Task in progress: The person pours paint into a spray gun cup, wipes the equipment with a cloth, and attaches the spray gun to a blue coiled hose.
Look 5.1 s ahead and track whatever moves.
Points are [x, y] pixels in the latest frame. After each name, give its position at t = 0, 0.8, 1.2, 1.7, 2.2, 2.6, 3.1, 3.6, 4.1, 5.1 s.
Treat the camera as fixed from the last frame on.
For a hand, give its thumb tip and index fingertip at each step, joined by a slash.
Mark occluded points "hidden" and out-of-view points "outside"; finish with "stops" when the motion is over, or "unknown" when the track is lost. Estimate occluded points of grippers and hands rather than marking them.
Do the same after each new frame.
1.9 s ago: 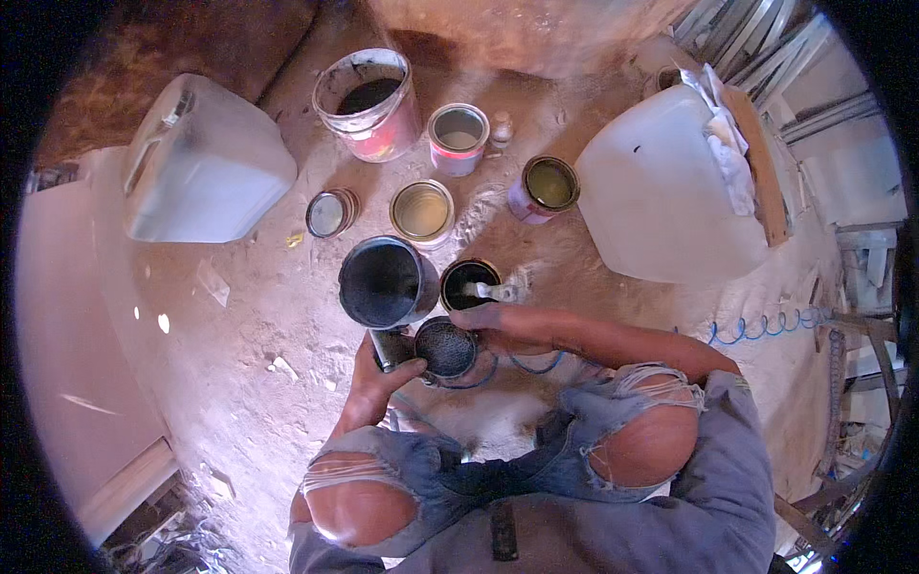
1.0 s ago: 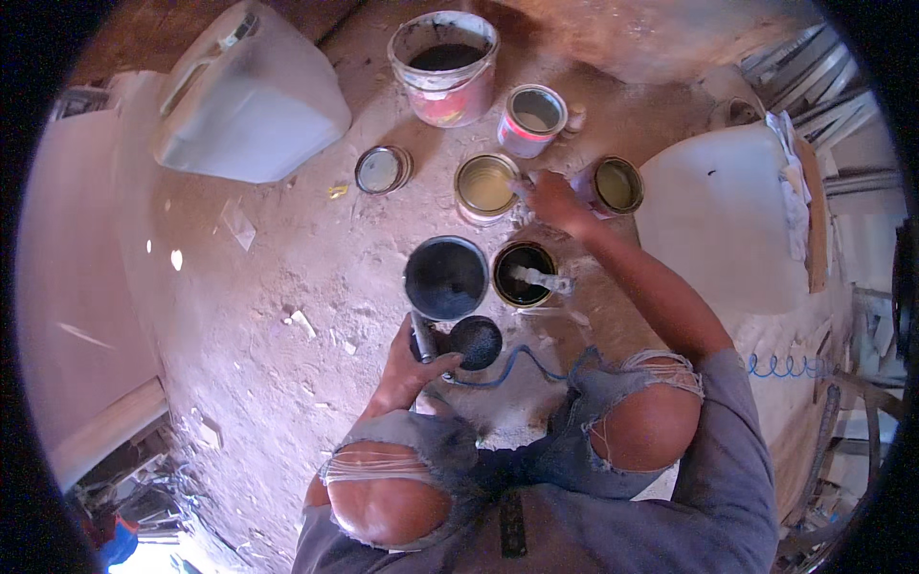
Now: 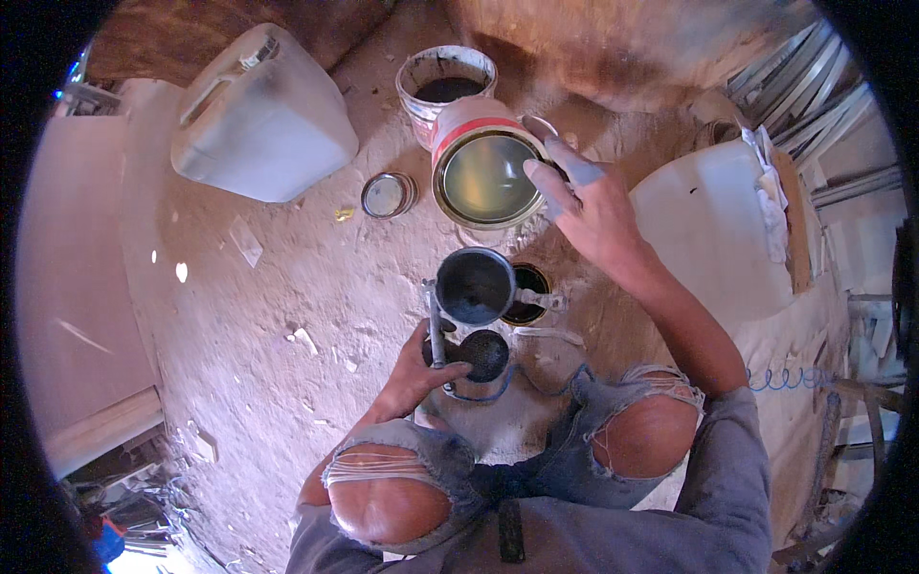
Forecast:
spray gun with paint cup: [465, 294] [483, 279] [485, 280] [485, 277] [486, 294] [472, 302] [527, 283] [543, 292] [524, 309] [522, 301]
round black cup lid: [484, 356] [493, 343] [495, 343] [492, 335] [493, 351] [499, 357] [531, 357] [544, 366] [522, 379] [533, 368]
red and white can of yellowish varnish: [487, 168] [484, 163] [474, 162] [496, 178] [493, 199] [494, 213] stops
flat wooden slat: [793, 215] [793, 215] [793, 215] [793, 215] [793, 215] [793, 215] [783, 194] [812, 189] [594, 146] [537, 152]
left hand: [471, 370]/[451, 326] [481, 355]/[460, 313] [484, 356]/[464, 310] [480, 347]/[458, 307] [480, 359]/[459, 307] [480, 369]/[463, 314] [509, 364]/[501, 288] [525, 374]/[515, 296] [503, 387]/[497, 314] [510, 375]/[503, 310]
right hand: [535, 169]/[538, 145] [544, 185]/[546, 123] [546, 193]/[545, 132] [551, 175]/[548, 139] [520, 188]/[525, 182] [519, 215]/[527, 207] [775, 231]/[795, 213] [809, 214]/[821, 195] [605, 172]/[602, 166] [794, 206]/[803, 184]

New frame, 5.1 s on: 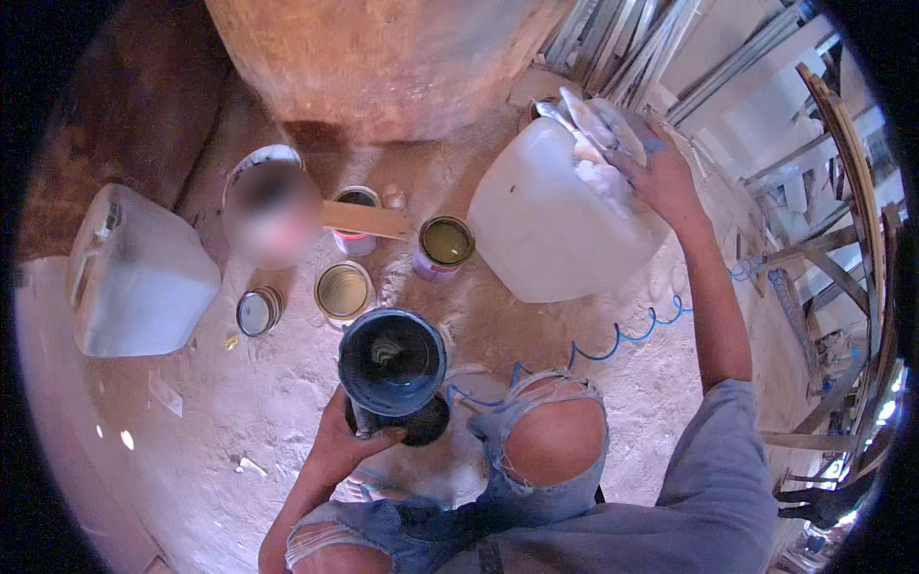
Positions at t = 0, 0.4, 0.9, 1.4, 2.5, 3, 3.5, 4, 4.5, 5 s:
spray gun with paint cup: [388, 369] [386, 368] [397, 369] [430, 356] [418, 370] [412, 372] [426, 366] [424, 375] [412, 383] [409, 385]
round black cup lid: [425, 422] [426, 420] [437, 421] [438, 422] [435, 436] [431, 439] [433, 436] [439, 439] stops
crumpled white cloth: [600, 141] [607, 127] [645, 183] [640, 192] stops
white jerrycan screw cap: hidden hidden [565, 109] [575, 103] [576, 104] [569, 104] [575, 102] [573, 101] [652, 88] [613, 146]
left hand: [405, 438]/[378, 383] [410, 437]/[381, 384] [418, 437]/[389, 385] [423, 438]/[395, 374] [418, 450]/[392, 388] [414, 454]/[386, 391] [420, 454]/[390, 383] [424, 452]/[398, 392] stops
right hand: [625, 146]/[628, 121] [635, 120]/[635, 112] [622, 131]/[628, 117] [580, 110]/[568, 93] [582, 121]/[574, 101] [570, 115]/[552, 93] [578, 118]/[562, 95] [585, 103]/[569, 90] [653, 82]/[650, 72] [612, 144]/[615, 144]

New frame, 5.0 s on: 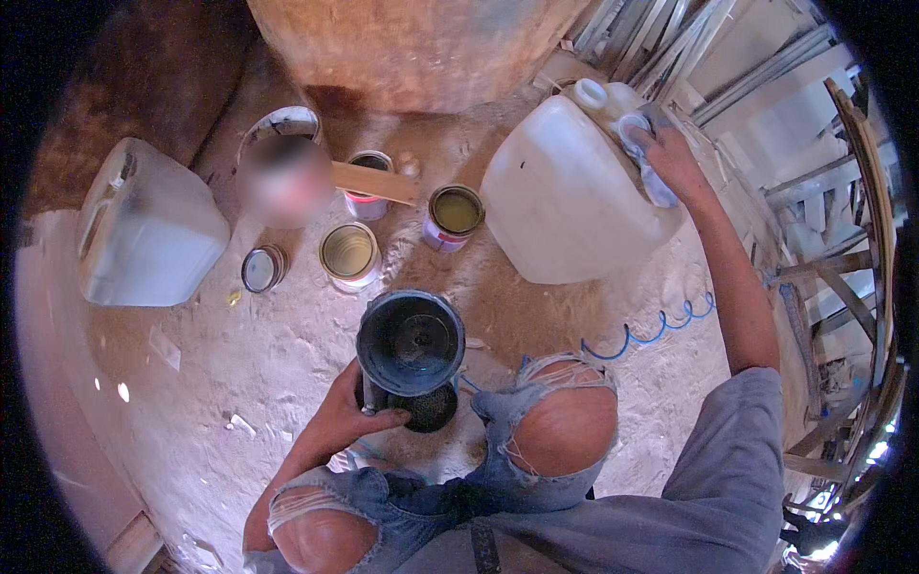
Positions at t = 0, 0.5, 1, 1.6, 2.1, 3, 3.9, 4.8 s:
spray gun with paint cup: [405, 349] [406, 344] [462, 298] [535, 308] [530, 302] [526, 301] [536, 303] [536, 300]
round black cup lid: [429, 409] [426, 409] [460, 377] [499, 358] [496, 356] [505, 356] [514, 355] [516, 355]
crumpled white cloth: [656, 179] [643, 185] [741, 249] hidden hidden hidden hidden hidden
large white plastic jerrycan: [577, 187] [575, 188] [651, 235] [710, 317] [700, 298] [688, 279] [692, 275] [690, 269]
white jerrycan screw cap: [633, 129] [621, 131] [694, 184] [703, 308] [668, 300] hidden hidden hidden
left hand: [409, 422]/[391, 360] [409, 424]/[390, 358] [444, 389]/[426, 332] [488, 370]/[476, 312] [488, 364]/[469, 306] [499, 366]/[471, 314] [508, 361]/[489, 321] [512, 361]/[492, 315]
right hand: [633, 126]/[636, 129] [613, 135]/[615, 123] [691, 196]/[673, 172] [708, 324]/[693, 304] [679, 314]/[665, 295] [638, 294]/[631, 278] [635, 298]/[631, 277] [637, 290]/[635, 272]

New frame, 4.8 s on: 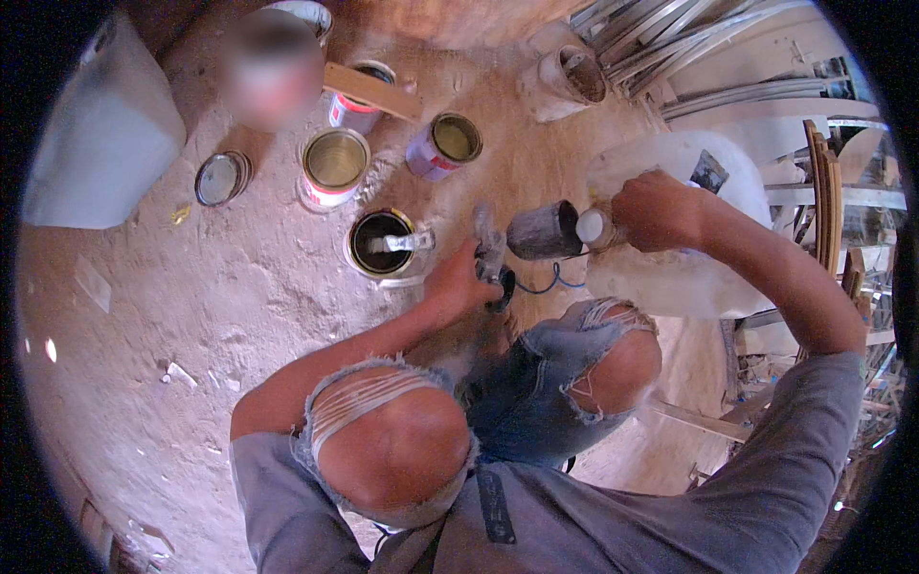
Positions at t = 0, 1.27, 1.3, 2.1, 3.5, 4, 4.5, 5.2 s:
spray gun with paint cup: [527, 235] [517, 219] [517, 219] [508, 225] [520, 232] [526, 236] stops
left hand: [500, 294]/[477, 246] [493, 290]/[472, 241] [494, 290]/[472, 241] [480, 291]/[450, 241] [491, 292]/[463, 243] [495, 297]/[469, 251] stops
right hand: [638, 235]/[635, 220] [685, 222]/[674, 202] [685, 222]/[676, 202] [660, 234]/[659, 221] [641, 232]/[638, 221] [641, 237]/[629, 224] stops

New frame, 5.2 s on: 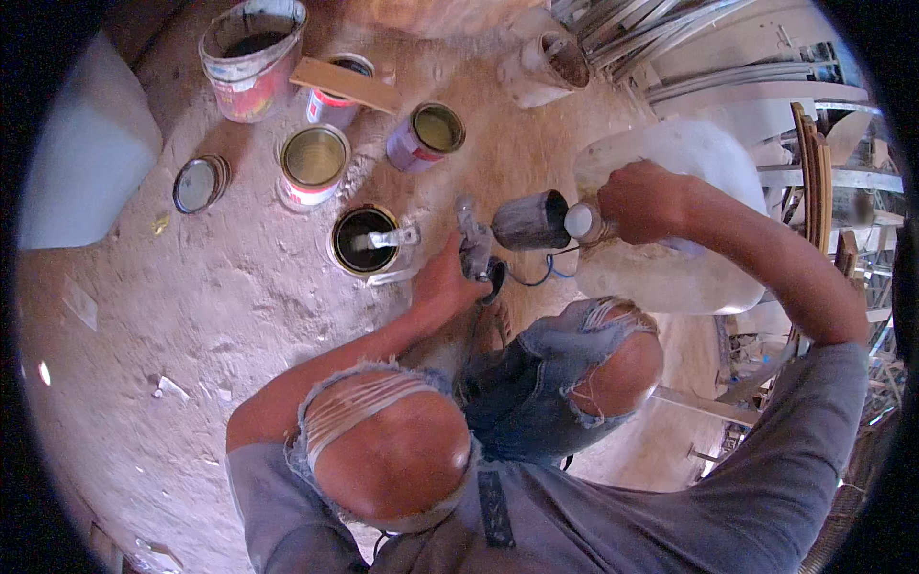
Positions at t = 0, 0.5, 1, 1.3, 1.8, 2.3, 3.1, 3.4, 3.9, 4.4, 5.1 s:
spray gun with paint cup: [514, 228] [486, 193] [484, 213] [491, 240] [444, 238] [456, 249] [458, 245] [463, 255] [445, 251] [463, 240] [471, 222]
round black cup lid: [492, 278] [487, 261] [486, 275] [487, 297] [464, 302] [470, 307] [466, 304] [471, 314] [466, 308] [476, 304] [594, 174]
crumpled white cloth: hidden [699, 216] [692, 173] [695, 170] hidden hidden [661, 110] stops
large white plastic jerrycan: [671, 220] [623, 222] [613, 179] [605, 146] [570, 132] stops
white jerrycan screw cap: hidden [648, 169] [663, 124] [691, 125] [625, 81] [614, 52] [602, 48] [599, 52] [611, 51] [619, 53] hidden
left hand: [485, 289]/[456, 239] [478, 275]/[444, 225] [479, 284]/[447, 218] [477, 308]/[444, 246] [451, 312]/[422, 261] [459, 315]/[430, 259] [454, 312]/[426, 253] [456, 318]/[430, 255] [450, 316]/[422, 255] [461, 303]/[430, 243] [468, 296]/[434, 247]
right hand: [633, 228]/[621, 216] [646, 182]/[629, 162] [664, 130]/[666, 117] [686, 126]/[678, 115] [621, 81]/[623, 72] [614, 59]/[626, 62] [609, 62]/[608, 37] [619, 21]/[625, 28] [624, 12]/outside [490, 276]/[459, 285] [624, 174]/[575, 153]

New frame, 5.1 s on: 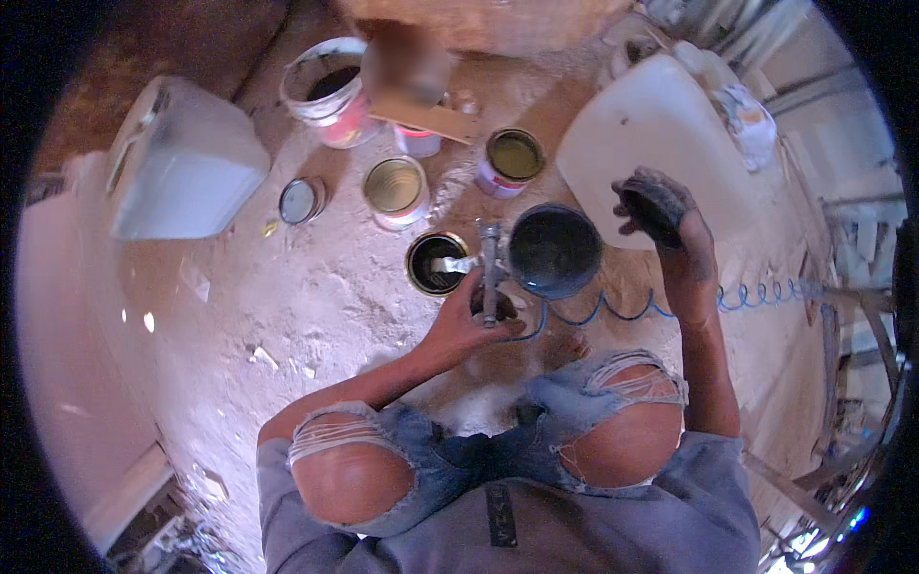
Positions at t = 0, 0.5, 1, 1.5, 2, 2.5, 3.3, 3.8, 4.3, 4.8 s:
spray gun with paint cup: [538, 255] [548, 278] [538, 295] [517, 299] [508, 303] [471, 268] [487, 187] [475, 198] [473, 197] [464, 197]
round black cup lid: [653, 212] [535, 319] [517, 339] [513, 334] [508, 328] [504, 322] [495, 262] [486, 271] stops
small white plastic bottle: [465, 103] [465, 103] [465, 103] [473, 108] [518, 129] [621, 255] [469, 392] [464, 378] stops
left hand: [521, 330]/[502, 277] [515, 341]/[489, 277] [502, 351]/[483, 289] [491, 349]/[472, 294] [487, 356]/[463, 290] [476, 339]/[454, 285] [474, 280]/[458, 227] [465, 290]/[444, 228] stops
right hand: [685, 213]/[637, 186] [563, 285]/[542, 295] [522, 190]/[524, 185] [473, 110]/[459, 95] [548, 127]/[546, 97] [657, 270]/[661, 235] [533, 425]/[482, 393] [537, 420]/[477, 381] [529, 411]/[474, 389] [532, 420]/[509, 356]

